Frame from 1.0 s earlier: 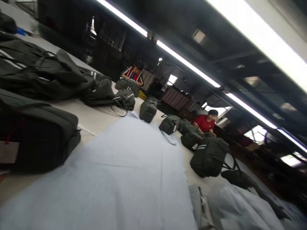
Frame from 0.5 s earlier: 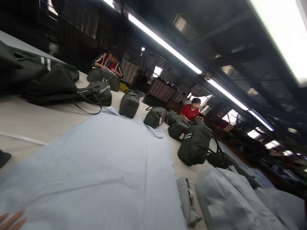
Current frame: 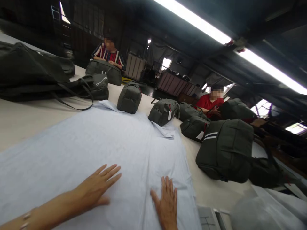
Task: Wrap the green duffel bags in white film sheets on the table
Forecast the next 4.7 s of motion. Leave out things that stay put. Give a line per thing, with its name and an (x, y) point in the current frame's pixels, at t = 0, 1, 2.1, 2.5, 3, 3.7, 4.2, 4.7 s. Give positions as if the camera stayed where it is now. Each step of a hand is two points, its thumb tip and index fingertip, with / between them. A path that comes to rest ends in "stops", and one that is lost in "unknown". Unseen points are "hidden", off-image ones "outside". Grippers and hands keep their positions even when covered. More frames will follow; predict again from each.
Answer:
translucent white film sheet: (106, 182) (99, 195) (104, 180) (105, 174) (105, 175) (110, 175) (110, 179) (108, 175)
left hand: (109, 201)/(121, 178) outside/(96, 225) unknown
right hand: (152, 192)/(163, 179) (165, 214)/(163, 207) (123, 167)/(133, 162) (127, 184)/(131, 170) (130, 172)/(136, 161) (124, 167)/(129, 157) (135, 164)/(135, 158) (138, 140)/(140, 137)

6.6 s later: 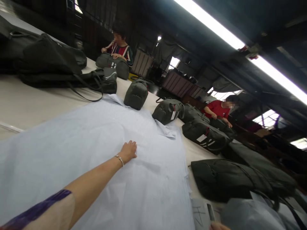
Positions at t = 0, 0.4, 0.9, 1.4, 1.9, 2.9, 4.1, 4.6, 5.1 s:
translucent white film sheet: (110, 172) (114, 159) (110, 157) (110, 161) (111, 170) outside hidden hidden outside
right hand: (190, 186)/(190, 190) (137, 133)/(138, 137) (139, 140)/(144, 140) (139, 142)/(143, 137) (134, 157)/(138, 149) unknown

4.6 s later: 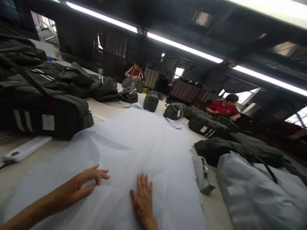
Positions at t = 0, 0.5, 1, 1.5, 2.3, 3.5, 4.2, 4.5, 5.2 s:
translucent white film sheet: (122, 172) (124, 165) (126, 169) (126, 172) (130, 166) (128, 165) stops
left hand: (96, 187)/(99, 187) (99, 220)/(99, 219) (112, 218)/(125, 187) (111, 229)/(119, 186) (103, 225)/(112, 184) (129, 188)/(134, 166) (126, 186)/(130, 165) (128, 187)/(132, 165) (131, 184)/(137, 171)
right hand: (134, 189)/(140, 176) (141, 186)/(143, 177) (139, 180)/(143, 168) (134, 188)/(141, 175) (135, 196)/(139, 178) (140, 175)/(148, 167) (140, 179)/(149, 168) (132, 185)/(140, 171) (204, 176)/(204, 178)

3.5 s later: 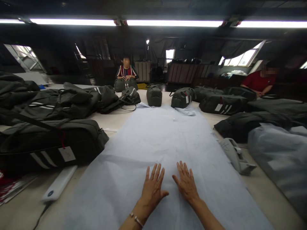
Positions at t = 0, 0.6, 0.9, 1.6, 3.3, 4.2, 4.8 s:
translucent white film sheet: (158, 169) (158, 165) (157, 166) (157, 167) (164, 173) (161, 169) (164, 158)
left hand: (168, 193)/(164, 169) (163, 190)/(159, 168) (166, 191)/(162, 168) (168, 186)/(169, 172) (174, 194)/(170, 173) (175, 194)/(170, 173) (173, 168)/(168, 156)
right hand: (174, 176)/(177, 165) (175, 180)/(180, 166) (169, 187)/(172, 172) (244, 160)/(242, 161) (233, 171)/(233, 173) (175, 146)/(178, 142) (167, 145)/(167, 138)

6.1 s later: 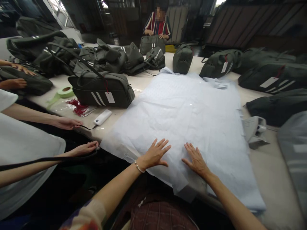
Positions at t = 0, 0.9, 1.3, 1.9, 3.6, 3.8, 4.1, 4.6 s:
translucent white film sheet: (173, 125) (166, 127) (166, 126) (168, 126) (173, 127) (176, 130) (171, 127) (171, 127)
left hand: (169, 166)/(171, 146) (156, 172)/(163, 170) (159, 174)/(165, 159) (149, 167)/(156, 150) (160, 161)/(168, 155) (164, 162)/(171, 156) stops
right hand: (183, 158)/(185, 145) (169, 191)/(169, 191) (172, 165)/(175, 153) (175, 170)/(178, 156) unknown

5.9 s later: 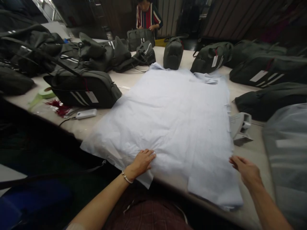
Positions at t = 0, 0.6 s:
left hand: (150, 166)/(157, 156) (150, 173)/(157, 157)
right hand: (227, 153)/(227, 157) (153, 176)/(154, 179)

